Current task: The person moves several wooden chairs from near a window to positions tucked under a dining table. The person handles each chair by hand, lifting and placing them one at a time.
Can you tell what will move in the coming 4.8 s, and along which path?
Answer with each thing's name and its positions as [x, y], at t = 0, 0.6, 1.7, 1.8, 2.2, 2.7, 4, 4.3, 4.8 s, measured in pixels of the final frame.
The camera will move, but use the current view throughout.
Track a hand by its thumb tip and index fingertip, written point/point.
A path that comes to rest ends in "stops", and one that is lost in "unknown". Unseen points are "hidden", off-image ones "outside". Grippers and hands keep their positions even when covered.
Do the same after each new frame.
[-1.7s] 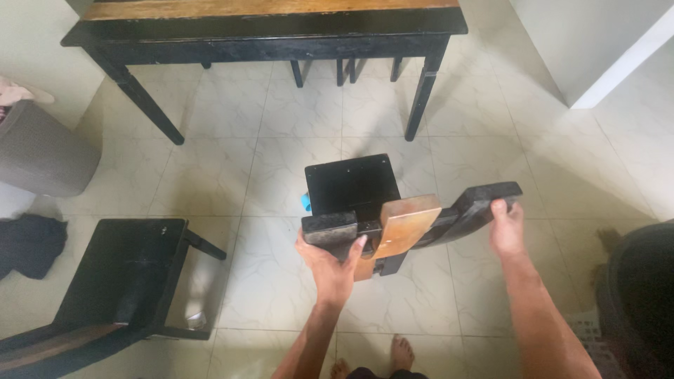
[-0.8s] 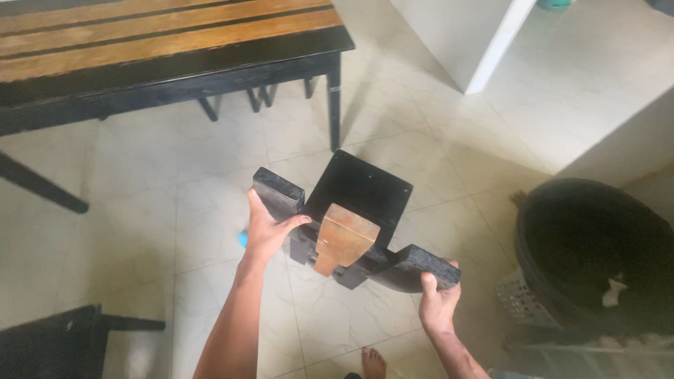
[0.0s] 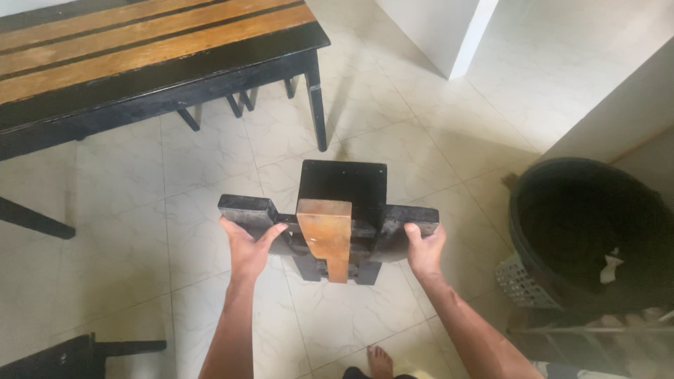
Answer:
black wooden chair with brown center slat: [333, 225] [363, 212] [384, 222] [390, 213] [402, 189] [425, 145] [420, 96] [409, 92] [412, 80]
left hand: [283, 224]/[239, 207] [339, 229]/[280, 210] [349, 235]/[305, 207] [354, 224]/[309, 194] [365, 203]/[318, 174] [402, 159]/[353, 135] [388, 94]/[357, 70] [370, 96]/[338, 76] [380, 89]/[343, 72]
right hand: [407, 221]/[414, 214] [460, 173]/[458, 167] [452, 244]/[484, 228] [459, 242]/[492, 226] [469, 212]/[502, 195] [494, 154]/[514, 134] [472, 141]/[491, 132] [459, 128]/[480, 117] [471, 95]/[491, 78]

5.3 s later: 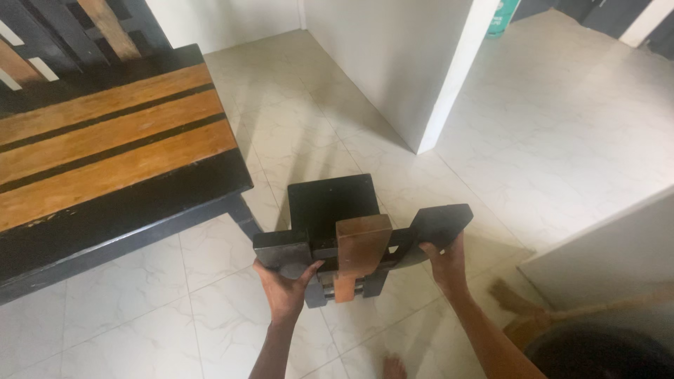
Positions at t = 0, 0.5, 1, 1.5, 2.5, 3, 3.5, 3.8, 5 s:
black wooden chair with brown center slat: [351, 242] [358, 215] [355, 191] [338, 155] [335, 98] [326, 78] [320, 80] [318, 74] [281, 29]
left hand: [321, 264]/[270, 249] [331, 234]/[280, 226] [324, 206]/[275, 194] [314, 166]/[269, 159] [315, 107]/[276, 99] [308, 79]/[274, 80] [308, 82]/[273, 76] [301, 76]/[265, 72] [266, 38]/[234, 36]
right hand: [422, 245]/[438, 221] [419, 207]/[444, 183] [394, 191]/[434, 158] [376, 154]/[413, 129] [360, 92]/[387, 71] [349, 64]/[372, 44] [352, 78]/[376, 67] [348, 74]/[373, 62] [299, 25]/[317, 15]

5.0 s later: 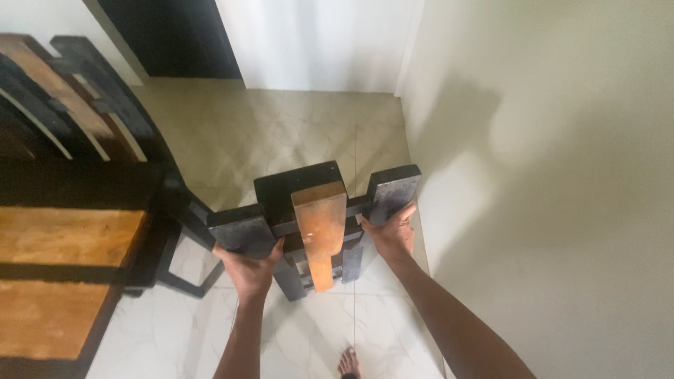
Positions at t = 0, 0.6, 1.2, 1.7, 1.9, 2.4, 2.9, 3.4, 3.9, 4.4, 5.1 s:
black wooden chair with brown center slat: [318, 226] [303, 120] [264, 48] [229, 11] [220, 4] outside outside outside outside outside outside
left hand: [282, 241]/[226, 233] [278, 134]/[235, 131] [247, 65]/[207, 67] [214, 30]/[179, 33] [205, 20]/[170, 22] [197, 9]/[164, 11] [190, 3]/[160, 7] outside/[158, 3] outside outside outside
right hand: [358, 216]/[400, 203] [337, 113]/[366, 99] [291, 40]/[313, 21] [251, 0]/outside outside outside outside outside outside outside outside

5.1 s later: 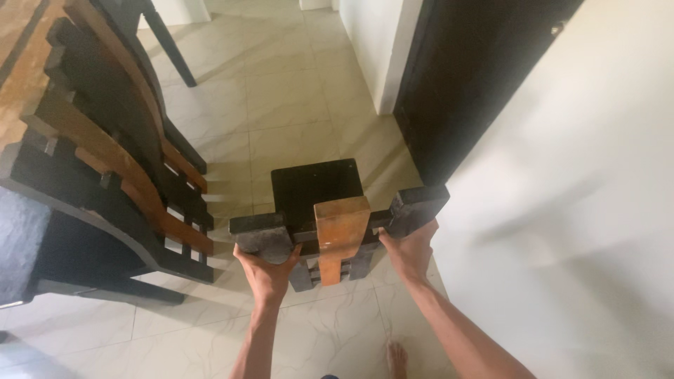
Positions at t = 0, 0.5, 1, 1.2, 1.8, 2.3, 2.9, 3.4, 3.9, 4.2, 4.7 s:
black wooden chair with brown center slat: [332, 227] [334, 182] [329, 145] [322, 127] [311, 88] [300, 65] [288, 39] [270, 21] outside outside outside
left hand: [299, 248]/[242, 235] [306, 200]/[253, 195] [307, 162]/[257, 161] [301, 146]/[252, 147] [294, 109]/[250, 112] [288, 85]/[248, 90] [276, 57]/[236, 62] [256, 39]/[216, 36] [236, 14]/[202, 14] [246, 3]/[216, 3] outside
right hand: [379, 227]/[424, 210] [376, 175]/[417, 155] [365, 137]/[403, 115] [356, 114]/[392, 90] [340, 76]/[366, 52] [327, 49]/[347, 25] [308, 22]/outside [294, 10]/outside outside outside outside

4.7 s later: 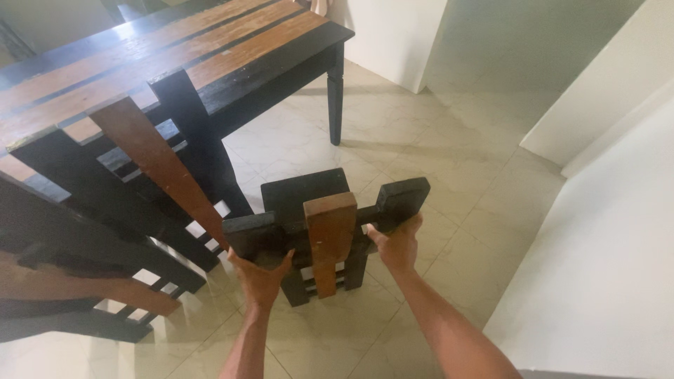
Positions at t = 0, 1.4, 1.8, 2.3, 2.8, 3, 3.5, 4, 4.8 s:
black wooden chair with brown center slat: [324, 236] [308, 159] [307, 141] [295, 122] [283, 113] [276, 108] [263, 94] [252, 92] [250, 93]
left hand: [291, 253]/[239, 238] [283, 153]/[243, 141] [292, 130]/[249, 125] [276, 113]/[236, 97] [266, 96]/[223, 90] [256, 91]/[214, 89] [248, 73]/[211, 75] [232, 67]/[194, 58] [227, 67]/[184, 77]
right hand: [369, 227]/[413, 210] [341, 131]/[376, 110] [341, 105]/[369, 84] [327, 84]/[355, 63] [311, 69]/[335, 52] [303, 60]/[325, 44] [282, 40]/[298, 18] [270, 42]/[292, 20] [266, 41]/[287, 20]

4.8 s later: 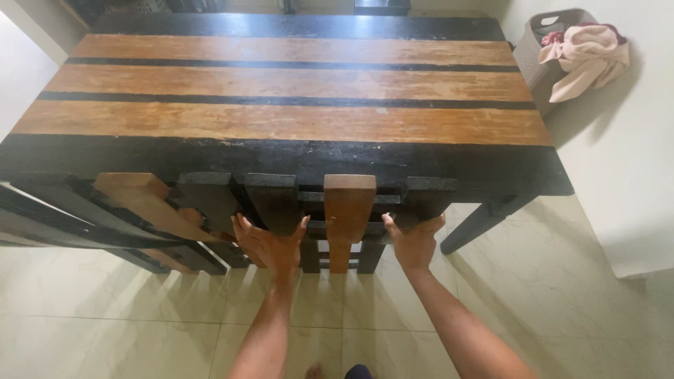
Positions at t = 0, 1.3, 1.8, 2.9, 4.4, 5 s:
black wooden chair with brown center slat: [345, 221] [342, 225] [323, 236] stops
black wooden chair with brown center slat: [95, 234] [95, 234] [95, 234] [95, 234] [71, 223] [86, 218]
left hand: [308, 218]/[238, 214] [280, 267]/[232, 250] [247, 347]/[212, 331] outside outside outside
right hand: [384, 215]/[439, 206] [396, 233]/[433, 213] [387, 282]/[409, 257] outside/[233, 349] outside outside

